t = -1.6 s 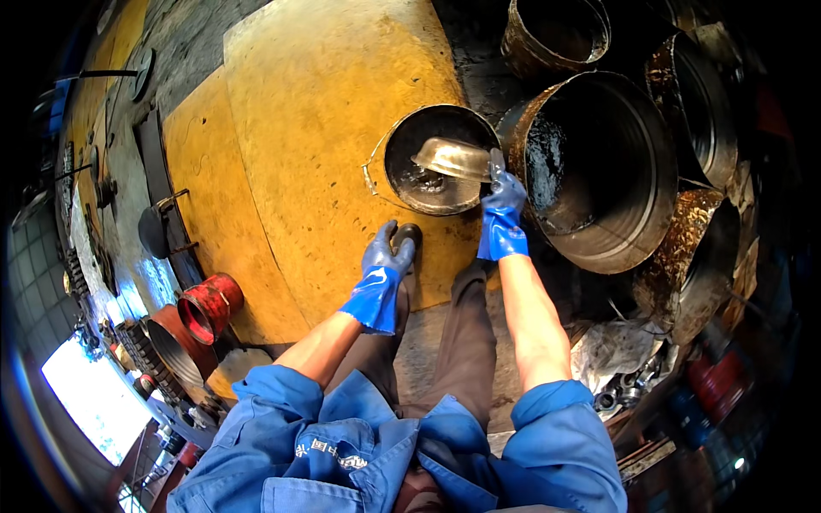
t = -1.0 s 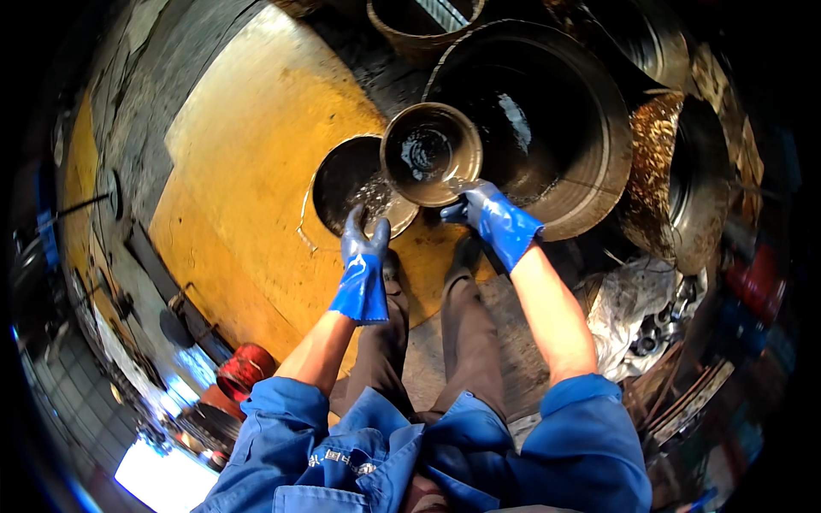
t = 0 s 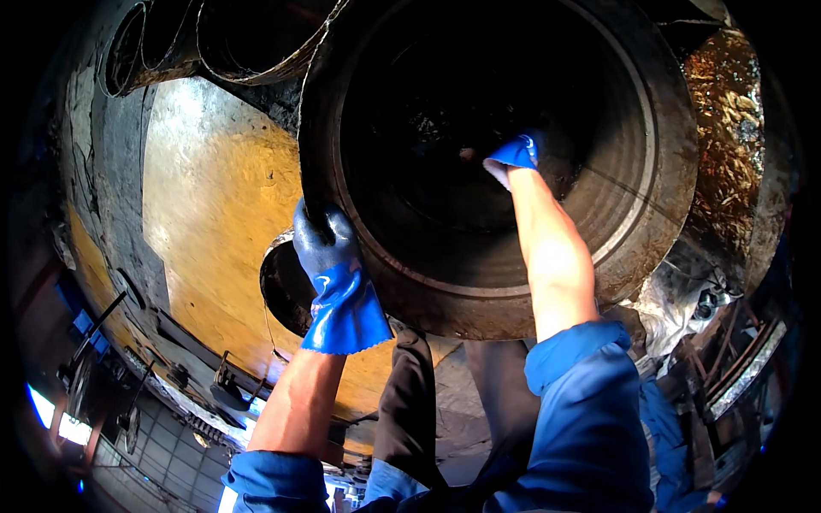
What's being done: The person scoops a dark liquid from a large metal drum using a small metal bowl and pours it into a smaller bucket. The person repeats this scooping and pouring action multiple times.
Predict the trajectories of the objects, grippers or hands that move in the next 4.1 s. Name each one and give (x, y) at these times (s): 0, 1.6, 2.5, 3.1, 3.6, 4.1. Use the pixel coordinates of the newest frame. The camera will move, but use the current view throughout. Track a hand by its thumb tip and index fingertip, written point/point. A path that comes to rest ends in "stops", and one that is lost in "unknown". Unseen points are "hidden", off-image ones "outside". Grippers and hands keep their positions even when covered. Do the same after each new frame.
small metal bowl: hidden (367, 265) (327, 294) (468, 171) (570, 127) hidden
left hand: (329, 208)/(311, 196) (332, 369)/(314, 347) (342, 383)/(327, 370) (355, 307)/(319, 286) (343, 214)/(326, 197) (339, 219)/(323, 203)
right hand: (506, 124)/(500, 133) (413, 309)/(415, 301) (371, 296)/(378, 287) (491, 218)/(476, 221) (568, 158)/(573, 160) (493, 130)/(500, 137)

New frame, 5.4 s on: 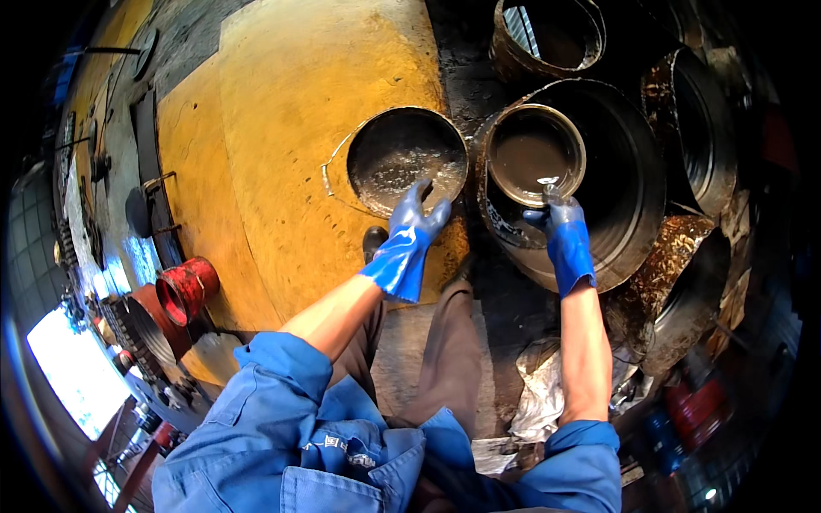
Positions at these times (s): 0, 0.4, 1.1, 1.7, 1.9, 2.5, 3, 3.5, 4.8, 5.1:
small metal bowl: (535, 155) (453, 161) (417, 164) (540, 174) (565, 203) (525, 174) (496, 155) (522, 159) (412, 165) (420, 163)
left hand: (451, 203)/(429, 181) (406, 241)/(387, 223) (390, 245)/(373, 229) (466, 165)/(441, 140) (506, 121)/(486, 99) (487, 118)/(489, 104) (488, 121)/(490, 106) (507, 117)/(493, 100) (366, 234)/(349, 218) (372, 181)/(345, 160)
right hand: (552, 188)/(544, 190) (474, 185)/(466, 189) (449, 194)/(461, 190) (540, 202)/(529, 204) (567, 221)/(560, 220) (551, 211)/(548, 211) (494, 186)/(491, 191) (533, 178)/(526, 185) (442, 197)/(449, 186) (441, 197)/(450, 194)

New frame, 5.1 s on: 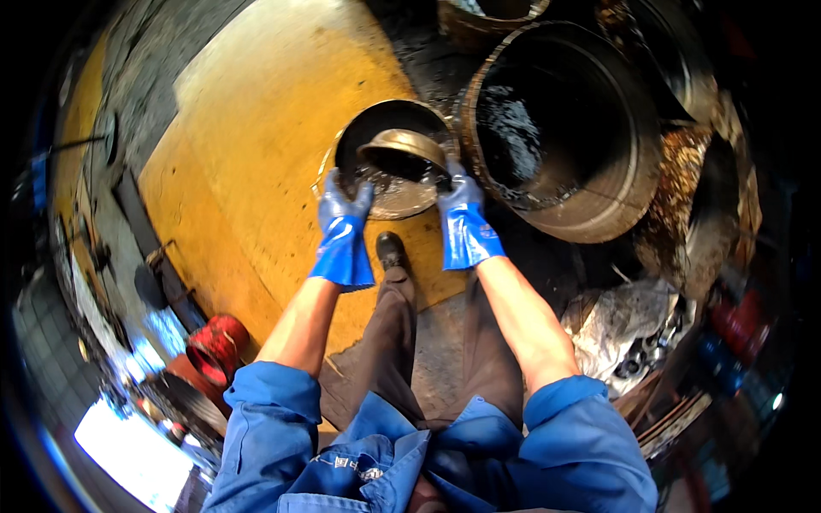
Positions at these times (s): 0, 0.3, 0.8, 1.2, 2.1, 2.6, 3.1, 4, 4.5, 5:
small metal bowl: (404, 154) (418, 151) (550, 140) (579, 163) (518, 140) (479, 129) (521, 125) (423, 145) (395, 158) (506, 120)
left hand: (362, 187)/(329, 174) (379, 153)/(368, 150) (485, 102)/(453, 72) (463, 84)/(462, 68) (462, 86)/(459, 70) (467, 83)/(464, 68) (461, 124)/(435, 99) (391, 242)/(367, 225) (379, 240)/(356, 223) (433, 163)/(403, 141)
right hand: (435, 181)/(444, 175) (446, 193)/(441, 193) (554, 162)/(543, 164) (581, 172)/(576, 175) (505, 113)/(515, 112) (492, 147)/(492, 150) (546, 145)/(538, 157) (448, 158)/(453, 158) (434, 176)/(439, 153) (523, 147)/(509, 157)

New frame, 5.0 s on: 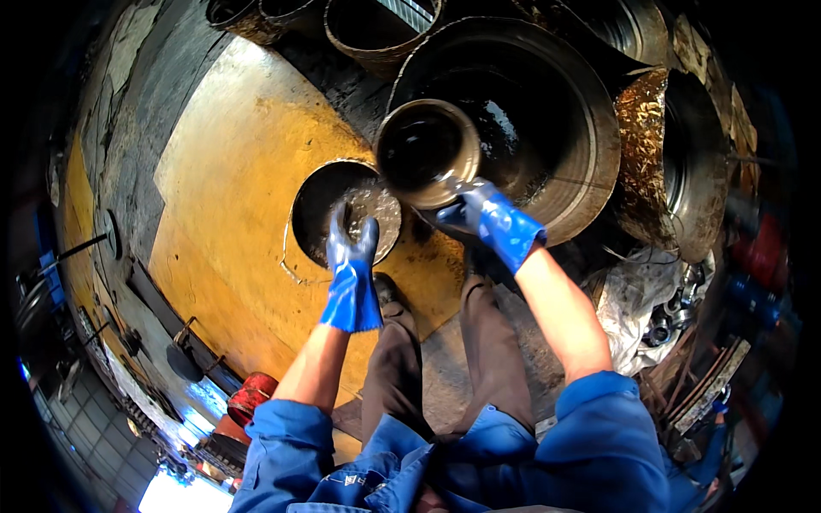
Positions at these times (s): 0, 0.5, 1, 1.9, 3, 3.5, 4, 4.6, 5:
small metal bowl: (427, 153) (539, 132) (518, 131) (455, 130) (339, 218) (464, 135) (543, 137) (434, 139) (477, 120)
left hand: (370, 219)/(340, 205) (373, 145)/(365, 133) (373, 147)/(365, 138) (378, 200)/(349, 189) (328, 313)/(309, 304) (367, 173)/(336, 158) (386, 112)/(380, 103) (396, 117)/(387, 107) (399, 122)/(391, 109)
right hand: (451, 174)/(442, 187) (538, 148)/(537, 152) (481, 176)/(486, 180) (486, 151)/(481, 160) (383, 224)/(369, 195) (479, 165)/(469, 171) (552, 149)/(550, 152) (444, 168)/(450, 171) (490, 136)/(488, 147)

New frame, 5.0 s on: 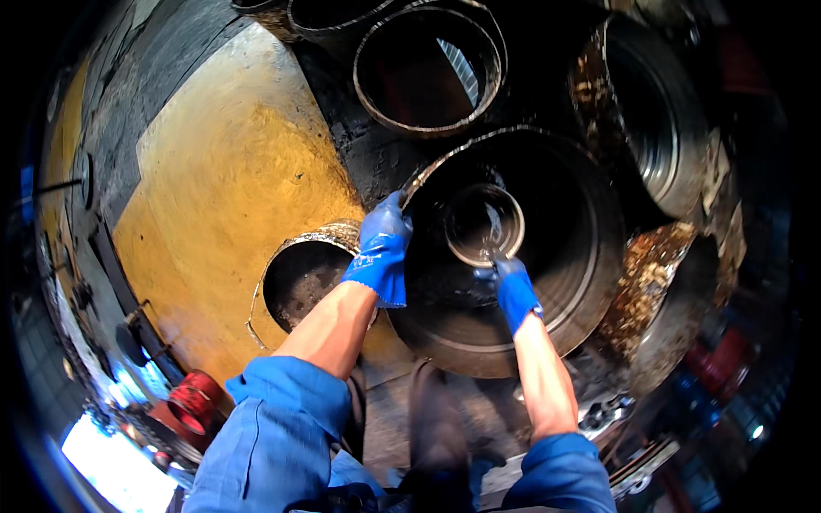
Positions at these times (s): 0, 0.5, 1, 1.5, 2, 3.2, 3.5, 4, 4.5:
small metal bowl: (484, 226) (503, 117) (470, 53) (486, 47) (530, 205) (420, 216) (440, 229) (531, 202) (474, 68)
right hand: (491, 250)/(484, 255) (538, 154)/(530, 155) (490, 75)/(498, 80) (504, 78)/(508, 79) (534, 242)/(528, 237) (429, 243)/(430, 246) (450, 253)/(446, 260) (557, 233)/(548, 237) (504, 86)/(504, 101)

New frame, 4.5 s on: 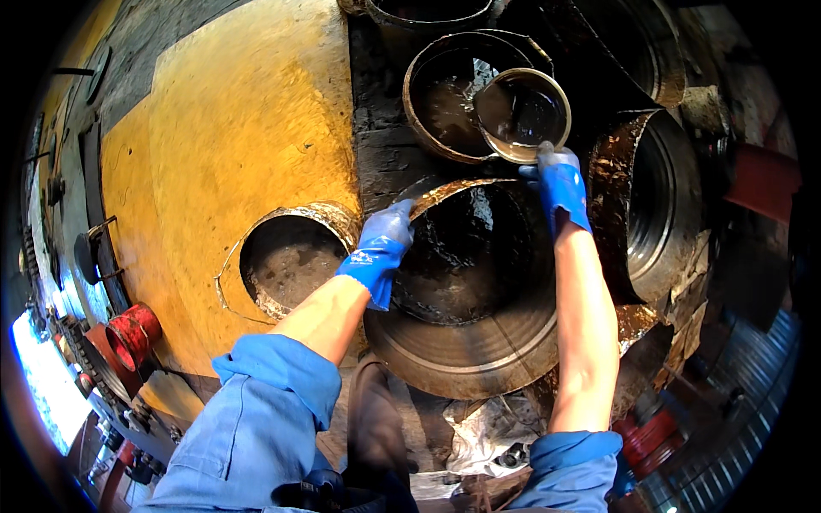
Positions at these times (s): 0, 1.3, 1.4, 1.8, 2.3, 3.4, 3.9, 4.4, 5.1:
small metal bowl: (523, 115) (506, 275) (510, 271) hidden hidden (520, 259) (534, 116) (505, 109) (508, 262)
left hand: (406, 224)/(411, 204) (401, 219)/(405, 197) (398, 218)/(402, 195) (397, 210)/(397, 196) (401, 214)/(405, 193) (406, 220)/(409, 200) (406, 222)/(409, 203) (407, 224)/(412, 203) (405, 217)/(407, 195)
right hand: (544, 143)/(537, 154) (495, 288)/(491, 287) (500, 281)/(496, 280) (468, 249)/(475, 247) (413, 244)/(430, 236) (529, 291)/(519, 290) (556, 146)/(546, 156) (534, 154)/(542, 139) (511, 289)/(503, 287)

